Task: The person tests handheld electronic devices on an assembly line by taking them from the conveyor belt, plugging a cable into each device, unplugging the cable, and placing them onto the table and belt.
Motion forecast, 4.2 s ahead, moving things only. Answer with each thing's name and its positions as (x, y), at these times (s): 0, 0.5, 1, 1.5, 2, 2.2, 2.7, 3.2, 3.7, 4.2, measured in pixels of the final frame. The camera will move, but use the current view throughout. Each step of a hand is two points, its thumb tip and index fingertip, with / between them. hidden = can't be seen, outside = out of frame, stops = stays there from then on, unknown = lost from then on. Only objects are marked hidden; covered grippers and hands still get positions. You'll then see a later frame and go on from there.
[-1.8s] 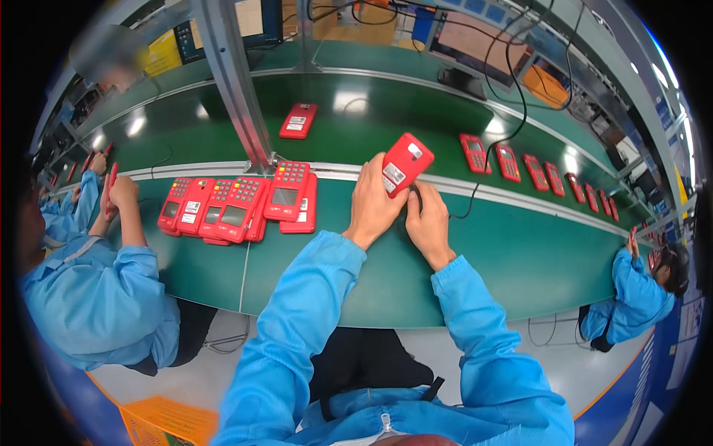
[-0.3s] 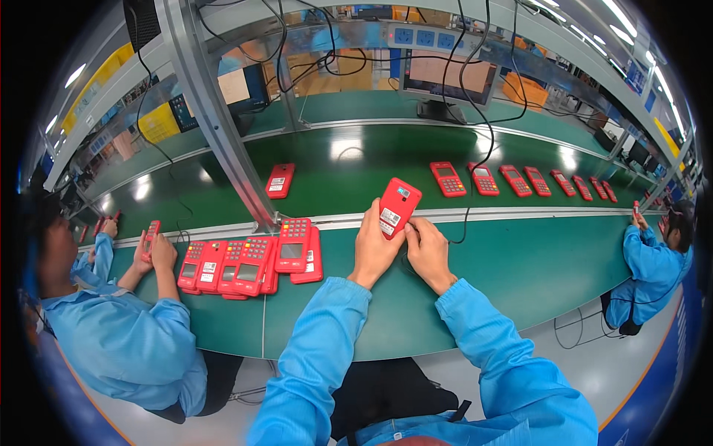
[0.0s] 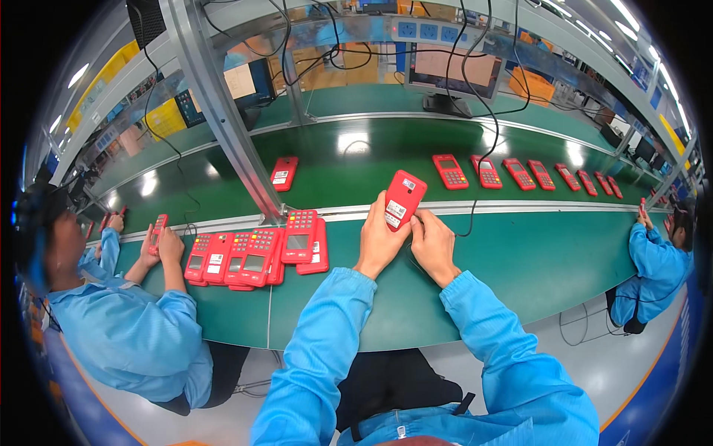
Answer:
red handheld card terminal: (402, 200) (362, 178) (341, 171) (320, 182) stops
red handheld card terminal: (486, 172) (486, 172) (473, 173) (474, 170) (364, 203) (367, 198) (385, 195) (395, 200) (404, 202) (405, 201)
black plug cable: (465, 234) (470, 221) (522, 197) (527, 196) (476, 227) (462, 231) (465, 241) (472, 239) (471, 240) (463, 238)
left hand: (410, 223)/(385, 190) (375, 195)/(344, 181) (373, 181)/(346, 169) (418, 195)/(413, 178) (397, 204)/(416, 202) (385, 204)/(405, 201) (400, 214)/(381, 192) (405, 222)/(383, 190) (406, 225)/(385, 193) (402, 222)/(379, 194)
right hand: (414, 220)/(413, 215) (426, 213)/(429, 193) (468, 185)/(495, 187) (481, 176)/(496, 190) (407, 211)/(411, 203) (394, 218)/(401, 204) (405, 218)/(406, 219) (410, 221)/(416, 227) (413, 220)/(418, 227) (409, 226)/(412, 222)

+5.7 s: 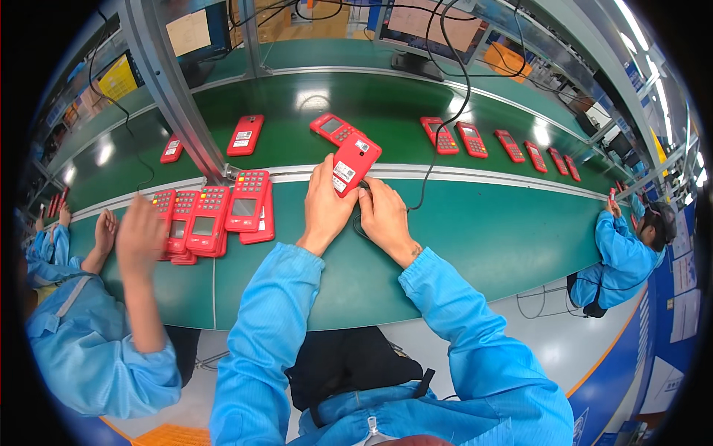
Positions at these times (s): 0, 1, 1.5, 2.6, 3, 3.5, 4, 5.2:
red handheld card terminal: (353, 163) (356, 166) (318, 148) (272, 137) stops
black plug cable: (417, 207) (412, 205) (415, 202) (400, 208) (411, 208) (415, 218) (421, 216) (484, 230)
left hand: (356, 190)/(331, 155) (352, 189)/(332, 154) (334, 170)/(297, 147) (334, 160)/(345, 153) (338, 190)/(347, 189) (343, 196)/(352, 196) (347, 192)/(355, 194) (222, 439)/(153, 270)
right hand: (363, 192)/(364, 181) (361, 188)/(362, 184) (355, 196)/(349, 186) (345, 211)/(347, 207) (352, 217)/(352, 211) (353, 226)/(351, 218) (355, 224)/(356, 220) (529, 194)/(571, 143)

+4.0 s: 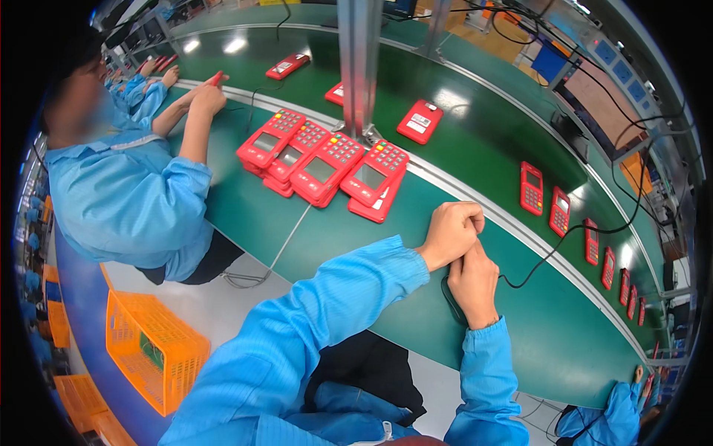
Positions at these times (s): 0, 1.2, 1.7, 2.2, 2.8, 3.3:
black plug cable: (516, 285) (581, 362) (579, 345) (576, 335) (586, 352) (588, 367)
left hand: (470, 222)/(476, 228) outside/(449, 400) (421, 414)/(461, 310) (463, 380)/(505, 296) (484, 418)/(527, 383) (497, 416)/(534, 393)
right hand: (458, 254)/(460, 251) (627, 363)/(667, 337) (626, 336)/(646, 321) (621, 367)/(638, 351) (625, 394)/(641, 373) (647, 386)/(658, 361)

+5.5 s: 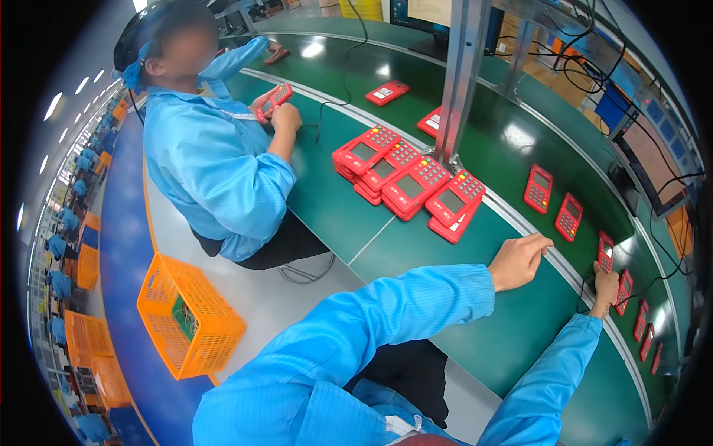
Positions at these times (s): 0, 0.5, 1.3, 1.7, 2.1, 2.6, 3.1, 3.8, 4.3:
red handheld card terminal: (605, 252) (603, 249) (602, 241) (540, 198) (515, 173) (518, 171) (516, 179) (528, 181) (507, 157)
black plug cable: (624, 301) (621, 300) (634, 298) (590, 302) (532, 232) (580, 292) (544, 246) (579, 297) (538, 236)
left hand: (538, 254)/(548, 245) (537, 257)/(548, 247) (542, 255)/(551, 247) (533, 191)/(549, 198) (516, 175)/(526, 175) (530, 196)/(521, 171) (531, 199)/(521, 187) (529, 208)/(516, 169) (522, 184)/(497, 156)
right hand: (594, 263)/(607, 276) (591, 260)/(604, 274) (596, 253)/(609, 269) (537, 219)/(542, 224) (561, 194)/(554, 188) (543, 197)/(537, 209) (558, 195)/(548, 200) (533, 208)/(534, 217) (560, 198)/(565, 191)

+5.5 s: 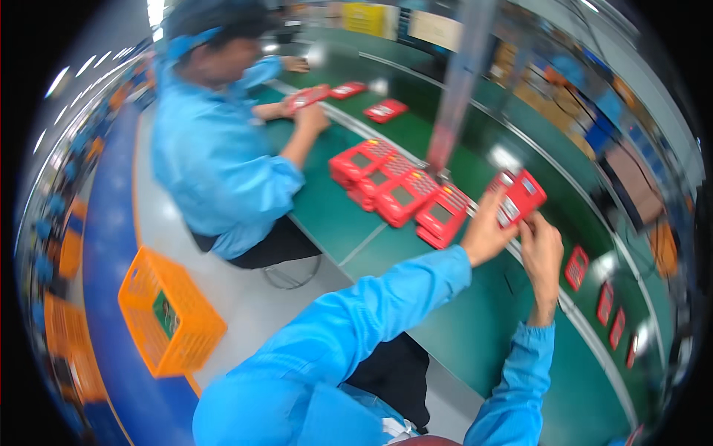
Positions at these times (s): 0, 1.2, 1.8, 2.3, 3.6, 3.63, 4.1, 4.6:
red handheld card terminal: (518, 198) (495, 211) (511, 212) (509, 215) (513, 211) (515, 212) (502, 188) (503, 185)
black plug cable: (510, 279) (544, 306) (567, 302) (563, 303) (581, 318) (582, 319) (594, 357) (597, 370)
left hand: (518, 227)/(504, 185) (502, 230)/(492, 208) (512, 236)/(496, 204) (512, 236)/(495, 206) (516, 234)/(498, 201) (515, 235)/(498, 201) (507, 205)/(492, 183) (514, 208)/(507, 178)
right hand: (523, 224)/(525, 221) (503, 237)/(504, 235) (518, 236)/(519, 237) (517, 233)/(519, 233) (543, 237)/(544, 226) (545, 237)/(546, 226) (581, 259)/(583, 244) (592, 273)/(595, 260)

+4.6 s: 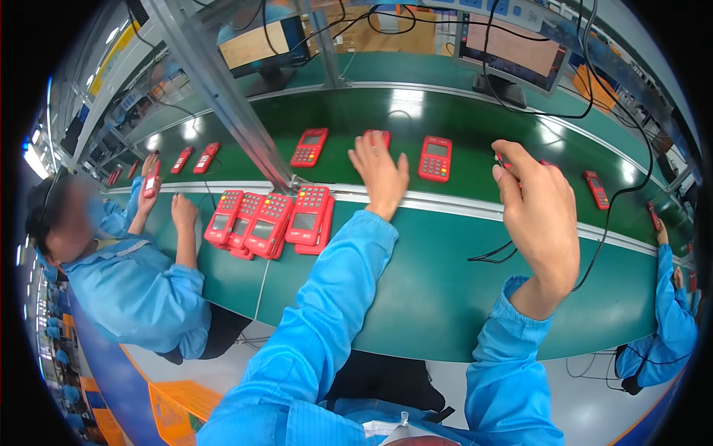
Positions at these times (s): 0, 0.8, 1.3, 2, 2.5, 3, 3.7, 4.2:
red handheld card terminal: (377, 142) (352, 145) stops
red handheld card terminal: hidden hidden hidden (538, 176) (544, 175) (489, 146) (442, 158) (417, 158)
black plug cable: (582, 284) (568, 235) (480, 247) (566, 219) (573, 223) (543, 221) (508, 240) (511, 241)
left hand: (399, 157)/(371, 134) (434, 192)/(433, 176) (430, 192)/(430, 180) (440, 203)/(444, 200) (448, 206)/(451, 199) (452, 190)/(448, 178) (436, 184)/(446, 172) (419, 175)/(422, 159)
right hand: (503, 175)/(501, 157) (460, 193)/(462, 188) (469, 176)/(470, 173) (526, 190)/(546, 203) (533, 180)/(551, 200) (490, 167)/(493, 183) (448, 198)/(450, 194) (453, 199)/(453, 195)

